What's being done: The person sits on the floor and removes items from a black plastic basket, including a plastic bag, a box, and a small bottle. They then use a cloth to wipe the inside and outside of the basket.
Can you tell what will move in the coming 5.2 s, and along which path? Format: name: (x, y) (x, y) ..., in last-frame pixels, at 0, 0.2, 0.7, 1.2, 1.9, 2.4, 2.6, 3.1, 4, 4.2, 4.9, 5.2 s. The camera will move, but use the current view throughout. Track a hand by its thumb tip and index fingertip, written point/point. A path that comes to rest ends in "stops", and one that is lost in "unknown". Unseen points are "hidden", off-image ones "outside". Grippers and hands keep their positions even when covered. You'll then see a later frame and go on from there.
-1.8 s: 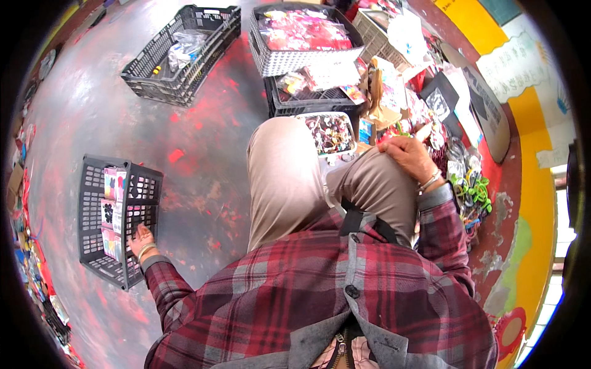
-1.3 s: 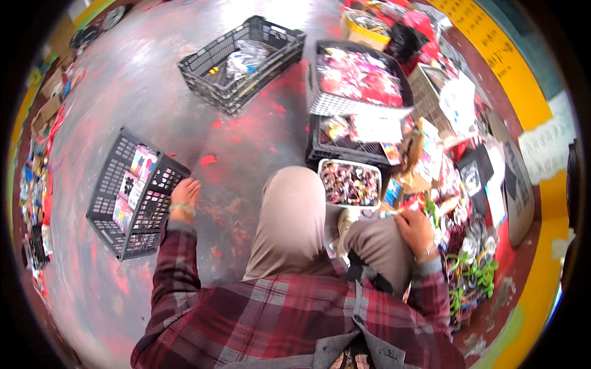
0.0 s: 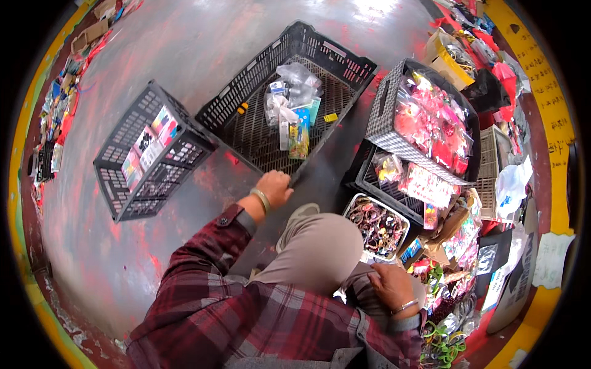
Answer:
large black plastic crate: (284, 106) (282, 131) (281, 130) (296, 126) stops
white cloth: (288, 115) (288, 115) (288, 115) (288, 143) (267, 171) (254, 172) (245, 169) (238, 150) (152, 102) (219, 150) (375, 69) (375, 69)
clear plastic bag: (294, 89) (294, 89) (294, 89) (294, 89) (285, 117) (281, 133) stops
narrow flat packet with barcode label: (284, 134) (284, 134) (284, 134) (284, 134) (284, 134) (284, 134) (284, 134) (284, 134) (284, 134) (284, 134) (284, 134) (286, 179)
left hand: (289, 191)/(284, 184) (296, 217)/(290, 213) (296, 213)/(296, 210) (284, 136)/(269, 123) (264, 157)/(262, 157) (249, 165)/(253, 163) (238, 160)/(243, 158) (229, 145)/(228, 141) (140, 102)/(141, 97) (207, 142)/(214, 135) (321, 64)/(325, 66) (286, 178)/(283, 176)

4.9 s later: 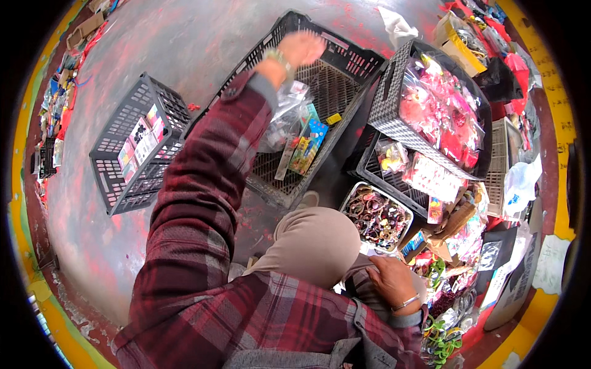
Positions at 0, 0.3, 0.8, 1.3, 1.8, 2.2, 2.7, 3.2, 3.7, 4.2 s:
narrow flat packet with barcode label: (285, 159) (282, 161) (284, 144) (309, 143) (310, 136) (312, 129) (313, 120) (331, 123) (331, 123) (332, 118)
long blue and yellow box: (308, 146) (308, 146) (308, 146) (315, 142) (323, 136) (312, 126) (313, 123) (328, 118) (332, 113) (330, 112)
mint green and white box: (309, 114) (309, 114) (309, 114) (309, 114) (309, 114) (314, 110) (319, 106) (324, 102) (328, 101) (334, 95)
left hand: (317, 39)/(321, 42) (282, 160)/(280, 158) (282, 145)/(280, 144) (308, 147)/(301, 140) (316, 151)/(309, 145) (308, 130)/(308, 125) (310, 119)/(304, 123) (326, 122)/(312, 115) (329, 124)/(311, 107) (324, 117)/(314, 98)
right hand: (370, 270)/(373, 259) (372, 272)/(375, 262) (375, 271)/(378, 259) (377, 270)/(381, 259) (378, 273)/(382, 261) (379, 271)/(382, 260) (382, 266)/(384, 255) (382, 264)/(386, 253) (384, 264)/(387, 253) (380, 269)/(383, 258)

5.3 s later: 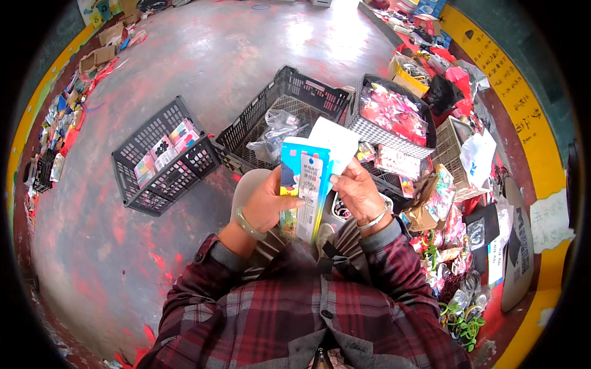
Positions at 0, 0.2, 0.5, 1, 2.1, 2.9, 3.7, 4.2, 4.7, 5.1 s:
narrow flat packet with barcode label: (308, 196) (312, 214) (307, 218) (254, 186) (211, 226) (257, 171) (256, 166) (263, 169) (248, 165) (239, 169)
long blue and yellow box: (304, 189) (312, 209) (309, 215) (278, 185) (233, 222) (270, 174) (271, 167) (275, 164) (262, 170) (251, 177)
mint green and white box: (333, 145) (349, 161) (368, 164) (322, 163) (270, 216) (303, 148) (293, 136) (295, 144) (285, 138) (277, 135)
left hand: (302, 204)/(304, 168) (305, 221)/(311, 189) (301, 224)/(309, 204) (255, 183)/(275, 153) (207, 208)/(228, 183) (250, 171)/(269, 152) (252, 166)/(260, 145) (260, 169)/(260, 147) (246, 162)/(256, 147) (241, 154)/(262, 142)
right hand: (331, 177)/(327, 148) (343, 190)/(345, 154) (360, 190)/(366, 153) (327, 184)/(317, 151) (311, 203)/(294, 162) (312, 174)/(303, 143) (323, 162)/(321, 132) (294, 181)/(308, 142) (290, 175)/(295, 138) (286, 180)/(277, 144)

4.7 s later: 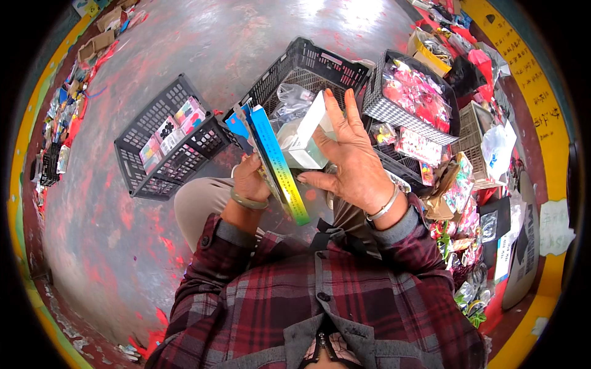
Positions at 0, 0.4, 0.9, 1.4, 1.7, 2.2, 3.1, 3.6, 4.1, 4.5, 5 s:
clear plastic bag: (293, 101) (293, 101) (293, 101) (293, 101) (293, 101) (293, 101) (293, 101) (289, 102) (285, 97) (295, 80) (295, 80)
narrow flat packet with barcode label: (261, 157) (251, 162) (258, 164) (257, 164) (258, 169) (274, 153) hidden hidden hidden hidden hidden
long blue and yellow box: (277, 163) (267, 170) (272, 172) (270, 174) (272, 178) (283, 160) (310, 70) (269, 81) (286, 100) (276, 106) (272, 108)
mint green and white box: (307, 137) (292, 134) (294, 137) (298, 140) (302, 154) (347, 125) (330, 65) (278, 85) (301, 113) (288, 121) (285, 128)
left hand: (259, 154)/(270, 136) (252, 146)/(277, 128) (255, 153)/(279, 134) (253, 155)/(279, 140) (255, 159)/(275, 144) (263, 151)/(275, 141) (266, 106)/(254, 115) (266, 121)/(267, 122) (270, 115)/(273, 114) (266, 106)/(265, 102) (264, 105)/(261, 103)
right hand: (311, 174)/(317, 131) (306, 183)/(296, 143) (305, 178)/(296, 146) (333, 156)/(322, 137) (334, 172)/(314, 154) (355, 131)/(346, 117) (335, 57)/(326, 56) (284, 86)/(281, 81) (304, 116)/(300, 106) (293, 125)/(287, 115) (287, 134)/(285, 120)

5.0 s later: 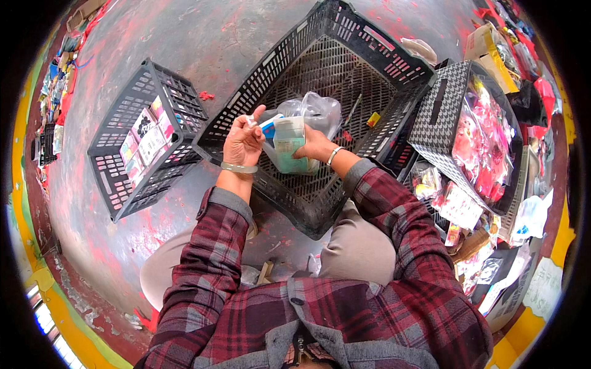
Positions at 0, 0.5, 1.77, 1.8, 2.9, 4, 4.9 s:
clear plastic bag: (307, 129) (313, 128) (290, 120) (290, 119) (288, 133) (336, 129) (343, 123)
long blue and yellow box: (271, 130) (284, 113) (271, 123) (271, 122) (272, 123) (338, 107) (346, 100)
mint green and white box: (292, 144) (296, 134) (288, 131) (288, 130) (286, 135) (317, 138) (324, 127)
small flat yellow item: (373, 119) (373, 119) hidden hidden (298, 132) hidden hidden
yellow and black hose connector: hidden hidden hidden hidden hidden (269, 132) (292, 138)
small black and white box: hidden hidden hidden hidden hidden (298, 163) (316, 176)
thin pen-like stick: (353, 109) (353, 109) (370, 105) (370, 104) hidden hidden hidden
left hand: (257, 125)/(253, 119) (266, 130)/(262, 122) (220, 151)/(222, 146) (221, 151)/(223, 146) (231, 144)/(235, 135) (265, 134)/(259, 126) (309, 184)/(312, 159)
right hand: (293, 156)/(294, 128) (304, 128)/(310, 134) (364, 114)/(368, 118) (363, 116)/(367, 119) (338, 101)/(341, 87) (390, 137)/(383, 135) (396, 129)/(387, 124)

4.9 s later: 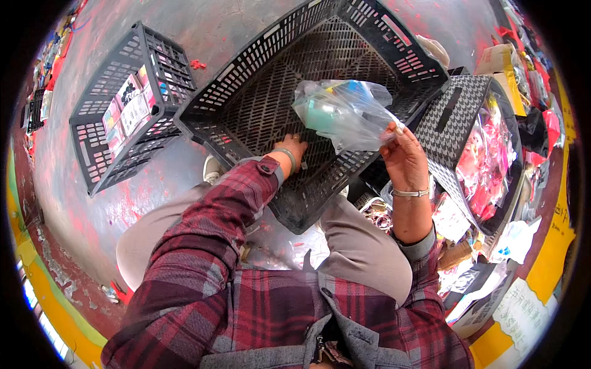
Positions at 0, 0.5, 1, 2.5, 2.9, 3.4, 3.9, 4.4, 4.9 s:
clear plastic bag: (344, 113) (349, 112) (345, 124) (318, 108) (315, 106) stops
long blue and yellow box: (351, 89) (357, 87) (351, 97) (316, 102) stops
mint green and white box: (321, 115) (332, 114) (337, 142) hidden hidden hidden hidden hidden hidden
yellow and black hose connector: (283, 121) (303, 130) (320, 127) hidden hidden hidden hidden hidden hidden
small black and white box: (304, 162) (296, 111) (300, 104) (340, 126) (342, 128) (337, 128) (333, 128) (342, 132) (340, 132)
left hand: (295, 170)/(301, 143) (293, 96)/(311, 105) (290, 83)/(332, 99) (329, 109)/(335, 108) (328, 118)/(336, 112) (320, 118)/(332, 114) (317, 117)/(332, 113) (324, 120)/(339, 115) (331, 127)/(337, 116)
right hand: (401, 131)/(393, 124) (393, 129)/(386, 120) (370, 135)/(356, 128) (352, 149)/(376, 112) (367, 141)/(375, 110) (373, 143)/(363, 118) (361, 151)/(351, 145) (351, 143)/(357, 125) (355, 148)/(362, 131)

